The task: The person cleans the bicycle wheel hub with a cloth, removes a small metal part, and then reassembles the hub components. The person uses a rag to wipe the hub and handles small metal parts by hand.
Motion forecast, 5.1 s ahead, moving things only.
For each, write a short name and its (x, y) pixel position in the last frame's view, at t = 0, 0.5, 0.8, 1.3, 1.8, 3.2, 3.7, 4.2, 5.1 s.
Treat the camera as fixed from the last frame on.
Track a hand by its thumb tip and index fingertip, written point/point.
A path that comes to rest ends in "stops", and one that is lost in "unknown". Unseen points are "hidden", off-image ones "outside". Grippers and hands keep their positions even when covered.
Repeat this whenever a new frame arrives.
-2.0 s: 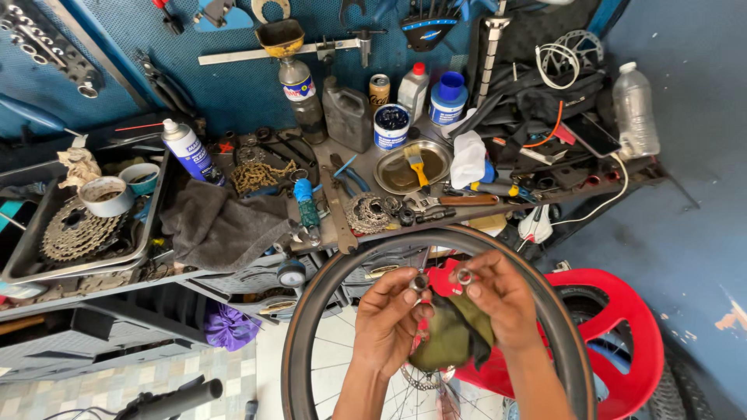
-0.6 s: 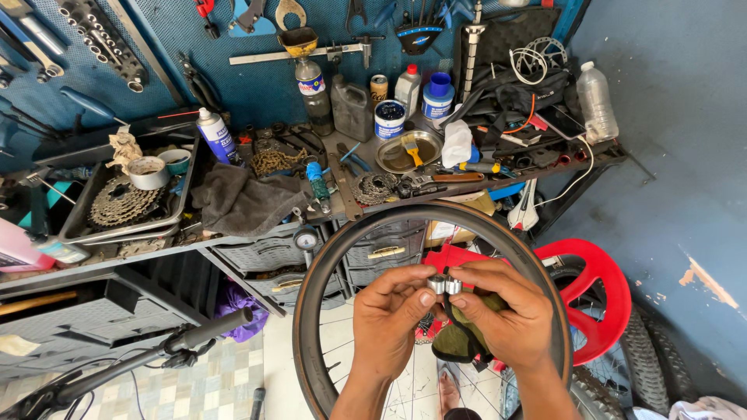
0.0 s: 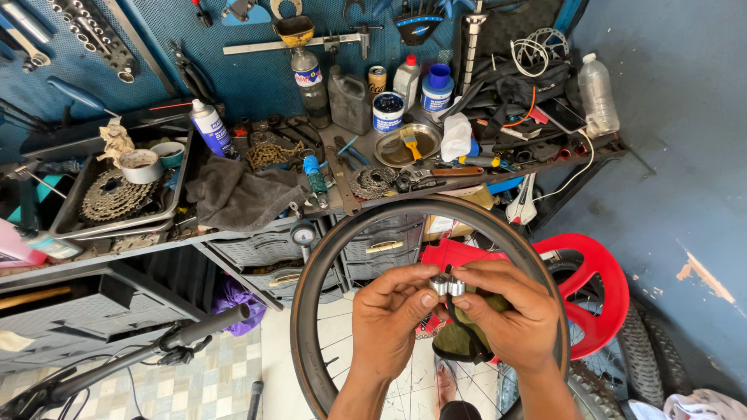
olive green and grey rag: (465, 333) (465, 333) (464, 333) (465, 333) (463, 324) (457, 349) (430, 356) (436, 408) (399, 371)
small silver hub end cap: (456, 286) (458, 290) (458, 291) (459, 292) (458, 286) (445, 307) (453, 349) hidden hidden
left hand: (432, 295)/(434, 270) (433, 300)/(433, 274) (433, 303)/(433, 276) (434, 304)/(433, 276) (427, 300)/(425, 280) (469, 368)/(452, 329) (406, 344)/(418, 340) (424, 380)/(431, 371) (380, 342)/(391, 338)
right hand: (457, 300)/(464, 272) (458, 302)/(465, 273) (459, 303)/(466, 275) (460, 305)/(465, 275) (458, 299)/(463, 278) (447, 318)/(448, 301) (451, 358)/(451, 340) (442, 394)/(439, 372) (463, 359)/(462, 365)

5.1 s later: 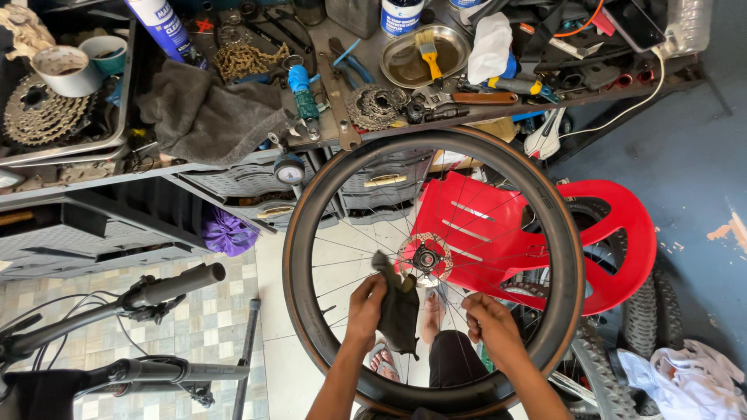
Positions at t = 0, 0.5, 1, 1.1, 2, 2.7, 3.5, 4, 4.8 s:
olive green and grey rag: (398, 309) (425, 315) (447, 290) (440, 284) (428, 279) (448, 287) (449, 286) (446, 284) (458, 322)
left hand: (380, 281)/(392, 275) (409, 295)/(407, 296) (430, 286)/(422, 291) (423, 285)/(417, 288) (407, 275)/(404, 278) (443, 314)/(433, 317) (413, 303)/(407, 295) (430, 296)/(427, 272) (463, 306)/(458, 303)
right hand: (466, 301)/(464, 306) (462, 315)/(457, 323) (464, 272)/(456, 264) (436, 273)/(443, 260) (417, 257)/(435, 251) (457, 296)/(461, 290) (484, 279)/(478, 277) (475, 272)/(468, 274) (457, 270)/(461, 264)

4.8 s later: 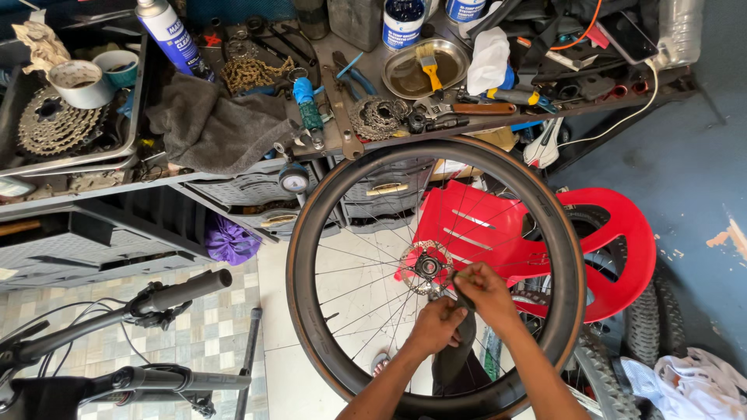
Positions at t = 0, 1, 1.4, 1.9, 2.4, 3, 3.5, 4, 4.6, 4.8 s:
olive green and grey rag: (460, 330) (445, 320) (443, 320) (444, 313) (440, 314) (442, 315) (444, 305) (440, 303) (447, 301) (452, 298)
left hand: (465, 314)/(460, 311) (425, 289)/(423, 278) (419, 274)/(416, 269) (425, 278)/(427, 272) (422, 281)/(419, 263) (430, 271)/(425, 258) (421, 271)/(432, 251) (425, 262)/(438, 252) (426, 267)/(430, 257) (429, 271)/(428, 258)
right hand: (459, 278)/(462, 272) (438, 269)/(444, 269) (437, 278)/(439, 272) (433, 276)/(439, 265) (436, 268)/(440, 266) (440, 266)/(441, 263) (437, 259)/(446, 256) (439, 273)/(441, 262) (448, 268)/(441, 260) (448, 266)/(436, 259)

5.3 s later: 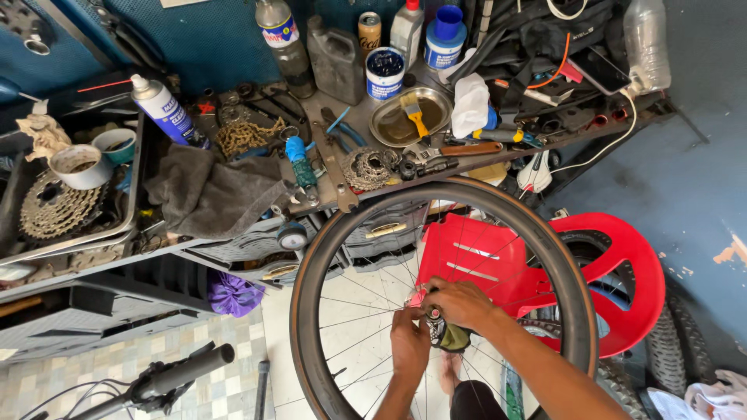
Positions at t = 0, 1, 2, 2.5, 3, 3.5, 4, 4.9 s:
olive green and grey rag: (449, 334) (452, 343) (410, 357) (407, 342) (406, 336) (416, 306) (421, 277) (429, 277)
left hand: (424, 320)/(421, 313) (436, 321)/(424, 317) (422, 314)/(426, 306) (423, 318)/(428, 307) (423, 301)/(435, 288) (423, 308)/(407, 283) (401, 272)/(410, 262) (445, 320)/(426, 320)
right hand: (436, 311)/(426, 307) (445, 313)/(436, 314) (447, 329)/(429, 318) (439, 324)/(424, 317) (467, 312)/(456, 299) (435, 309)/(433, 294) (440, 313)/(437, 301) (448, 322)/(445, 316)

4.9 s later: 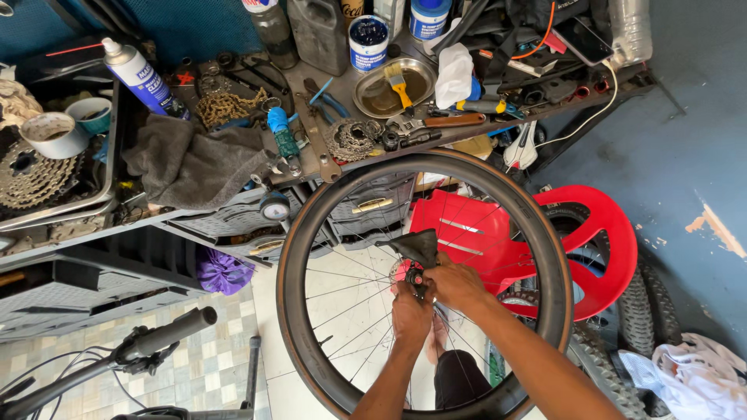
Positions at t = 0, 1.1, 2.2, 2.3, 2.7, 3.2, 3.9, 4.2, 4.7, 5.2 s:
olive green and grey rag: (417, 249) (425, 267) (319, 255) (284, 232) (250, 141) (270, 143) (269, 150) stops
small silver hub end cap: hidden hidden hidden hidden (440, 332) (446, 305) (412, 280) stops
left hand: (431, 288)/(412, 289) (410, 284)/(413, 272) (294, 251)/(288, 254) (269, 241)/(261, 246) (237, 153)/(219, 154) (274, 165)/(250, 149) (377, 333)/(367, 315) (377, 335)/(368, 318) (384, 331)/(374, 315) (384, 329)/(375, 314)
right hand: (433, 290)/(431, 284) (414, 288)/(418, 298) (417, 357)/(414, 361) (429, 362)/(424, 362) (443, 338)/(434, 331) (446, 312)/(443, 302) (418, 287)/(414, 277) (417, 284)/(417, 276) (415, 286)/(418, 281) (419, 291)/(411, 270)

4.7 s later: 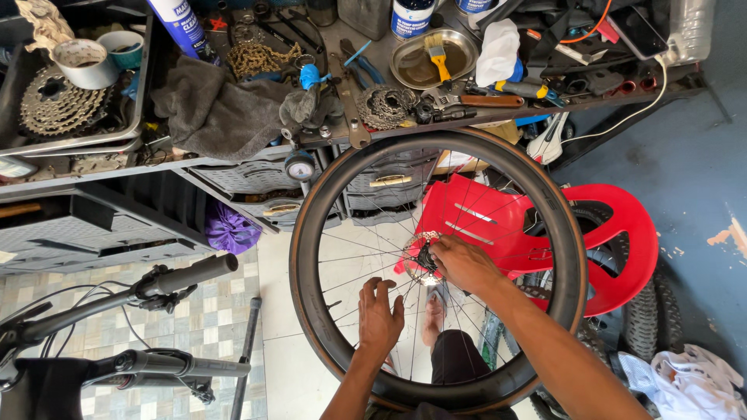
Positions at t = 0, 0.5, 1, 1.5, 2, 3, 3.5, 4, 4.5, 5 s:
black freehub body: hidden hidden hidden hidden hidden (468, 151) (446, 184) (404, 162) (400, 164) (426, 146)
left hand: (399, 300)/(391, 283) (399, 298)/(392, 282) (398, 295)/(391, 279) (403, 294)/(396, 278) (401, 272)/(393, 255) (469, 167)/(451, 127) (459, 200)/(445, 165) (414, 173)/(397, 149) (409, 171)/(394, 153) (429, 165)/(418, 129)
right hand: (435, 260)/(439, 255) (439, 266)/(433, 244) (440, 263)/(440, 247) (437, 267)/(441, 248) (489, 105)/(498, 86) (464, 172)/(473, 135) (450, 218)/(448, 174) (434, 29)/outside (406, 29)/outside (485, 168)/(468, 133)

